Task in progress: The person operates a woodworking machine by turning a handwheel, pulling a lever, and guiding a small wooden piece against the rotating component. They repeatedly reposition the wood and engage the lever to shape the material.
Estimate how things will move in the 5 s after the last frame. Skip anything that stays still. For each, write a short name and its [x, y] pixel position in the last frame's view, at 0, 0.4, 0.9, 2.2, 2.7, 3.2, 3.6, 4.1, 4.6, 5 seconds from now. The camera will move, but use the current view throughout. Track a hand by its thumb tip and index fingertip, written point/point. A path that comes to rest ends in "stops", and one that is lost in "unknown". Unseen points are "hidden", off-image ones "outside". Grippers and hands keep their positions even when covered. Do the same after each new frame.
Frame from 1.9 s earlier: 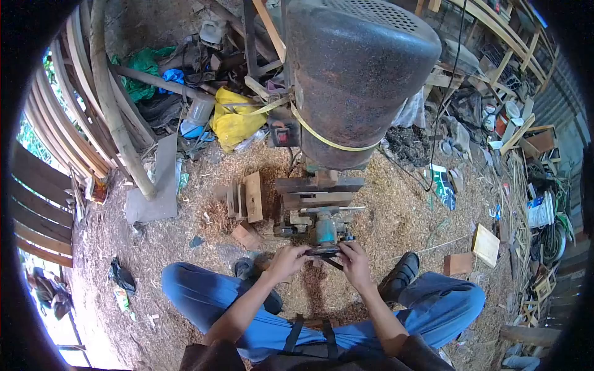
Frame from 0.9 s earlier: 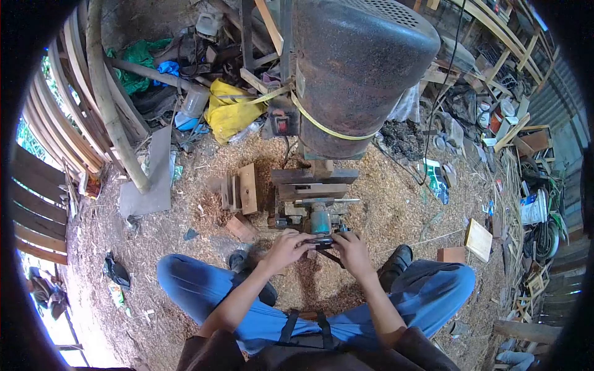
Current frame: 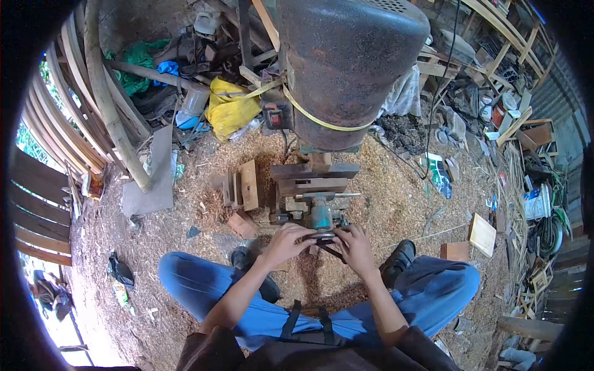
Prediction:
left hand: [314, 244]/[313, 231] [309, 246]/[308, 231] [310, 244]/[309, 233] [302, 247]/[302, 233] [303, 248]/[302, 235] [302, 248]/[302, 236] [311, 242]/[312, 233] [304, 247]/[305, 235] [308, 243]/[310, 234] [300, 245]/[301, 233]
right hand: [336, 240]/[336, 231] [326, 241]/[328, 229] [331, 240]/[333, 230] [310, 244]/[309, 232] [312, 243]/[310, 233] [313, 241]/[313, 233] [337, 240]/[336, 232] [322, 240]/[321, 232] [334, 240]/[334, 232] [314, 241]/[314, 234]

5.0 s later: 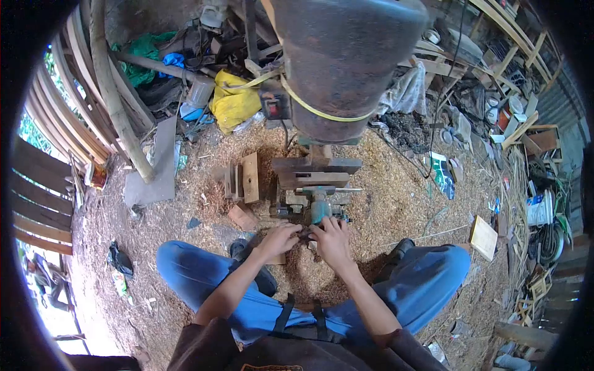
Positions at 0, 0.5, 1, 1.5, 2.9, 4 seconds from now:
right hand: [312, 235]/[313, 228] [330, 235]/[329, 226] [322, 237]/[317, 226] [327, 235]/[325, 225] [326, 235]/[327, 227] [324, 234]/[326, 220]

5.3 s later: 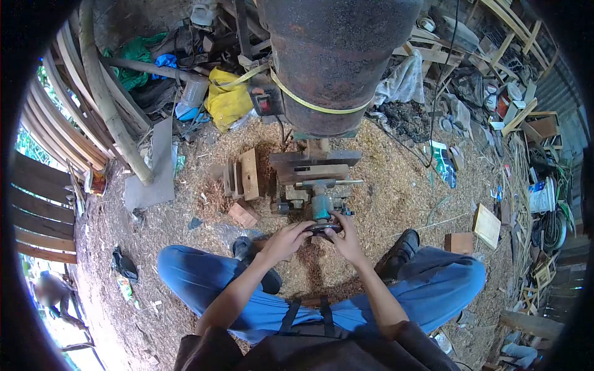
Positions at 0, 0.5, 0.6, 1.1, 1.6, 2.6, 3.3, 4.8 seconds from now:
left hand: [308, 234]/[314, 222] [304, 234]/[309, 223] [304, 235]/[310, 224] [300, 237]/[309, 225] [299, 236]/[306, 226] [306, 234]/[311, 223] [302, 234]/[309, 223] [320, 220]/[318, 224]
right hand: [325, 230]/[331, 213] [327, 229]/[328, 224] [327, 229]/[328, 225] [326, 229]/[326, 224] [317, 232]/[318, 224] [327, 229]/[326, 223] stops

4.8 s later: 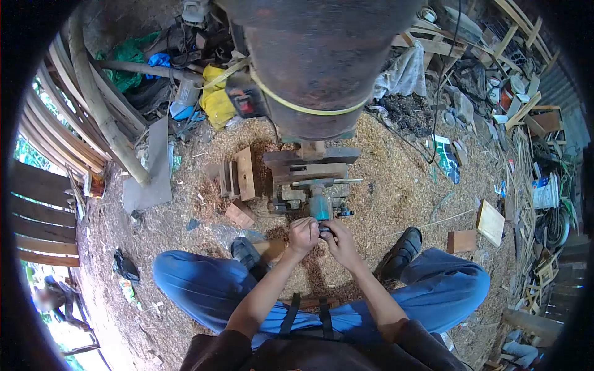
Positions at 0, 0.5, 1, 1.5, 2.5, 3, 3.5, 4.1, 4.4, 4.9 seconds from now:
left hand: [317, 222]/[315, 226] [307, 224]/[311, 231] [302, 223]/[308, 230] [324, 220]/[318, 222] [312, 219]/[311, 224] [309, 220]/[312, 223] [301, 223]/[309, 226] [299, 219]/[299, 216] [333, 191]/[322, 157] [340, 109]/[330, 51]
right hand: [323, 233]/[323, 224] [319, 235]/[316, 226] [309, 237]/[311, 225] [324, 233]/[330, 228] [319, 234]/[320, 225] [319, 235]/[320, 229] [316, 239]/[309, 226] [313, 225]/[316, 213] [392, 39]/[389, 33] outside

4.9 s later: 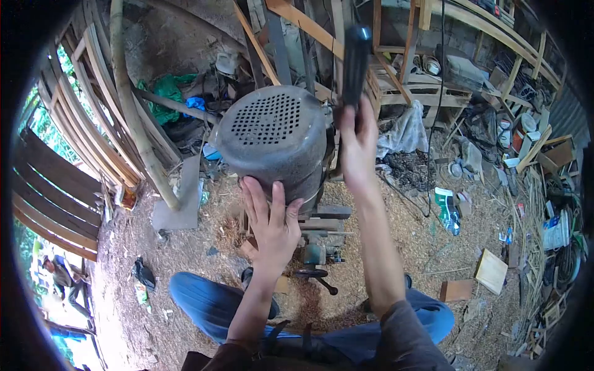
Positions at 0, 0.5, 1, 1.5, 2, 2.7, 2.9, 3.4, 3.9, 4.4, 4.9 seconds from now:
long green lever with black grip: [351, 100] [335, 238] [314, 265] [344, 107] hidden hidden hidden hidden hidden hidden hidden
left hand: [297, 199]/[276, 177] [268, 226]/[264, 199] [267, 257]/[262, 237] [283, 252]/[285, 236] [306, 268]/[307, 254] [310, 274]/[315, 267] stops
right hand: [344, 102]/[341, 94] [409, 227]/[342, 235] [377, 288]/[338, 293] [344, 111]/[354, 90] [341, 264]/[347, 260] [331, 287]/[334, 289] [327, 285]/[335, 287] [321, 281]/[330, 286] [321, 281]/[331, 285] stops

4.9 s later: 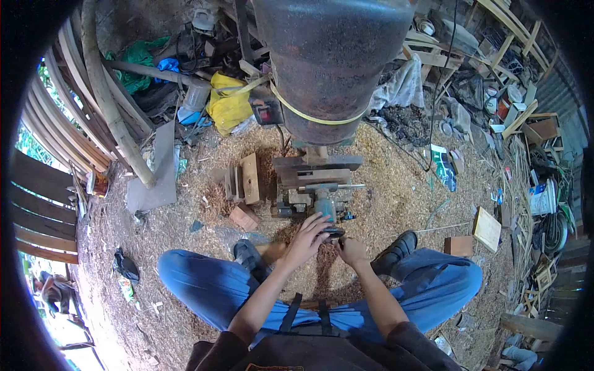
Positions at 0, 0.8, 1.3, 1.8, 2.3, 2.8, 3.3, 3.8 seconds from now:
long green lever with black grip: hidden hidden outside outside [493, 95] [428, 191] [405, 207] [394, 203]
left hand: [327, 235]/[330, 226] [261, 121]/[250, 98] [346, 160]/[354, 138] [408, 152]/[422, 139] [332, 194]/[340, 180] [315, 228]/[321, 220] [334, 242]/[341, 235] [387, 246]/[406, 221]
right hand: [333, 243]/[341, 244] [368, 188]/[368, 183] [398, 90]/[396, 81] outside [505, 79]/[471, 102] [449, 261]/[427, 256] [427, 279]/[409, 272] [421, 289]/[401, 285]

